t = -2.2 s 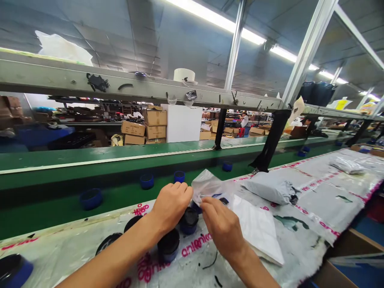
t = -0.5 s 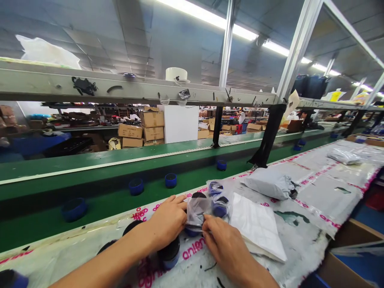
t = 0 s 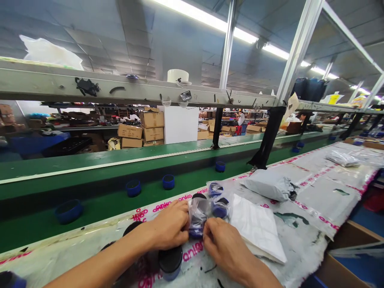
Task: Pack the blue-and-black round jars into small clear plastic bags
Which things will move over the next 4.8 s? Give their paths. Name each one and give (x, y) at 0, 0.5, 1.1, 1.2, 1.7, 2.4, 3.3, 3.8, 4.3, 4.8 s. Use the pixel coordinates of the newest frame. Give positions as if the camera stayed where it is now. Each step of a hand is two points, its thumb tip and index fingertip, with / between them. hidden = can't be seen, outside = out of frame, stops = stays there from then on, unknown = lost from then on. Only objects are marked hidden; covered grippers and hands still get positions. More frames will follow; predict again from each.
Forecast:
blue-and-black round jar: (196, 226) (201, 218) (218, 216) (214, 213) (224, 229) (230, 227) (228, 241) stops
small clear plastic bag: (199, 213) (201, 210) (219, 212) (218, 211) (227, 226) (234, 227) (228, 239) stops
small clear plastic bag: hidden hidden hidden hidden hidden (253, 228) (224, 203) (191, 170) (197, 187) (199, 192)
left hand: (185, 232)/(184, 233) (190, 221)/(189, 225) (208, 210)/(205, 213) (218, 226)/(213, 204) (220, 239)/(226, 214) (232, 242)/(237, 213) (226, 191)/(214, 191) (182, 172)/(186, 166) (193, 193)/(190, 189) (193, 200)/(189, 201)
right hand: (208, 235)/(205, 239) (210, 230)/(208, 239) (251, 205)/(246, 202) (256, 214)/(252, 210) (251, 238)/(244, 236) (262, 224)/(258, 232) (226, 186)/(224, 189) (201, 171)/(199, 172) (207, 190)/(207, 193) (208, 204)/(208, 207)

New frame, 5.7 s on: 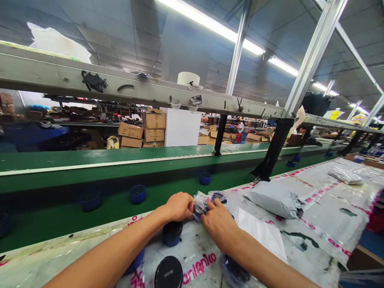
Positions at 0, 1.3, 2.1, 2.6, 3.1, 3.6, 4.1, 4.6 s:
blue-and-black round jar: (200, 213) (196, 202) (193, 204) (191, 210) (213, 212) (211, 214) hidden hidden
small clear plastic bag: (201, 204) (195, 198) (193, 201) (189, 208) (214, 212) (212, 213) hidden hidden
small clear plastic bag: hidden hidden hidden hidden hidden (262, 243) (228, 247) (182, 234)
left hand: (197, 214)/(190, 213) (195, 197)/(188, 203) (191, 187)/(187, 194) (193, 222)/(201, 198) (214, 227)/(214, 205) (220, 218)/(220, 211) (242, 250)/(223, 234) (173, 222)/(168, 224)
right hand: (206, 223)/(206, 226) (202, 194)/(203, 199) (195, 202)/(195, 195) (196, 213)/(197, 211) (267, 257)/(254, 236) (269, 237)/(269, 246) (228, 225)/(226, 231) (194, 226)/(197, 232)

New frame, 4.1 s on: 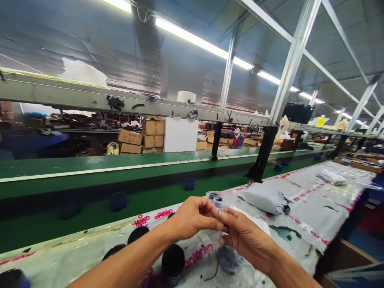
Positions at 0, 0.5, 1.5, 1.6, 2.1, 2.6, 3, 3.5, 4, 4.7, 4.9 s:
blue-and-black round jar: (173, 264) (173, 264) (173, 264) (173, 264) (174, 266) (179, 253) (198, 244) (204, 242) (208, 233) hidden hidden
small clear plastic bag: (220, 228) (185, 222) (178, 244) (177, 254) (176, 257) (179, 248) (199, 237) (206, 241) (210, 229) hidden hidden
small clear plastic bag: hidden hidden hidden hidden hidden hidden hidden hidden (249, 242) (232, 230) (215, 229)
left hand: (230, 227)/(217, 220) (177, 212)/(173, 216) (158, 260)/(157, 272) (161, 264)/(156, 278) (159, 275)/(159, 280) (165, 263)/(170, 266) (182, 229)/(183, 237) (198, 254)/(207, 243) (211, 242)/(213, 226) (247, 235)/(232, 237) (224, 222)/(212, 228)
right hand: (220, 212)/(220, 218) (194, 215)/(197, 222) (195, 266)/(188, 277) (193, 270)/(189, 282) (183, 275)/(187, 286) (195, 252)/(191, 261) (218, 216)/(208, 217) (257, 251)/(250, 244) (256, 240)/(257, 249) (236, 235)/(238, 239) (219, 223)/(220, 227)

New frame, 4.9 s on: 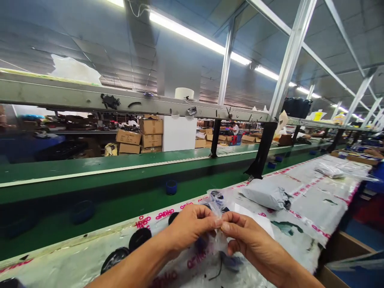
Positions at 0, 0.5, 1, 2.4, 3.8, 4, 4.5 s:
blue-and-black round jar: (174, 218) (174, 218) (174, 218) (174, 218) (181, 208) (185, 216) (186, 218)
small clear plastic bag: (217, 228) (184, 234) (177, 224) (180, 209) (181, 207) (185, 211) (188, 215)
left hand: (226, 221)/(214, 227) (190, 211)/(181, 222) (173, 213)/(166, 218) (159, 228)/(165, 229) (172, 200)/(168, 206) (173, 203)/(172, 208) (180, 230)/(193, 205)
right hand: (221, 222)/(222, 226) (181, 220)/(182, 226) (175, 218)/(182, 219) (187, 224)/(186, 229) (193, 192)/(190, 193) (199, 192)/(195, 193) (261, 249)/(249, 235)

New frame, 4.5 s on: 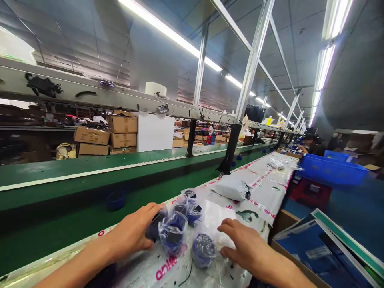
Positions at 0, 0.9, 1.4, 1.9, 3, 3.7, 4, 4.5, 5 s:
blue-and-black round jar: (81, 287) (81, 287) (81, 287) (81, 287) (81, 287) outside (96, 280) (108, 248) (122, 248)
small clear plastic bag: hidden (225, 234) (146, 236) (98, 238) (127, 252) (116, 258) (111, 268) (118, 233) (126, 243)
left hand: (148, 242)/(164, 211) (177, 226)/(177, 220) (148, 233)/(139, 232) (61, 270)/(63, 272) (92, 264)/(91, 265) (75, 285)/(82, 285) (77, 287)/(79, 286) (105, 266)/(95, 268) (113, 236)/(108, 240)
right hand: (227, 243)/(218, 231) (222, 219)/(223, 229) (143, 223)/(153, 226) (117, 239)/(114, 246) (132, 273)/(125, 285) (131, 278)/outside outside (130, 249)/(128, 254) (149, 206)/(145, 203)

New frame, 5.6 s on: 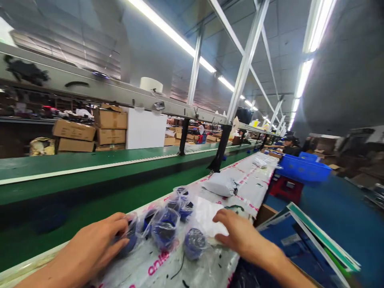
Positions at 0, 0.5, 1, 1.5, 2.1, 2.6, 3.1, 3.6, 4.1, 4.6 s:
blue-and-black round jar: (127, 237) (130, 237) (133, 238) (112, 247) (112, 247) (112, 247) (112, 247) (112, 247) (112, 247) hidden
small clear plastic bag: (130, 232) (132, 232) (135, 232) (109, 246) (109, 246) (109, 246) (109, 246) (109, 246) (109, 246) hidden
small clear plastic bag: hidden hidden (207, 223) (194, 225) (65, 252) outside outside outside outside outside
right hand: (220, 232)/(212, 222) (212, 233)/(211, 233) (212, 229)/(212, 230) (190, 219)/(192, 222) (68, 260)/(68, 266) outside outside outside outside (91, 251)/(86, 260)

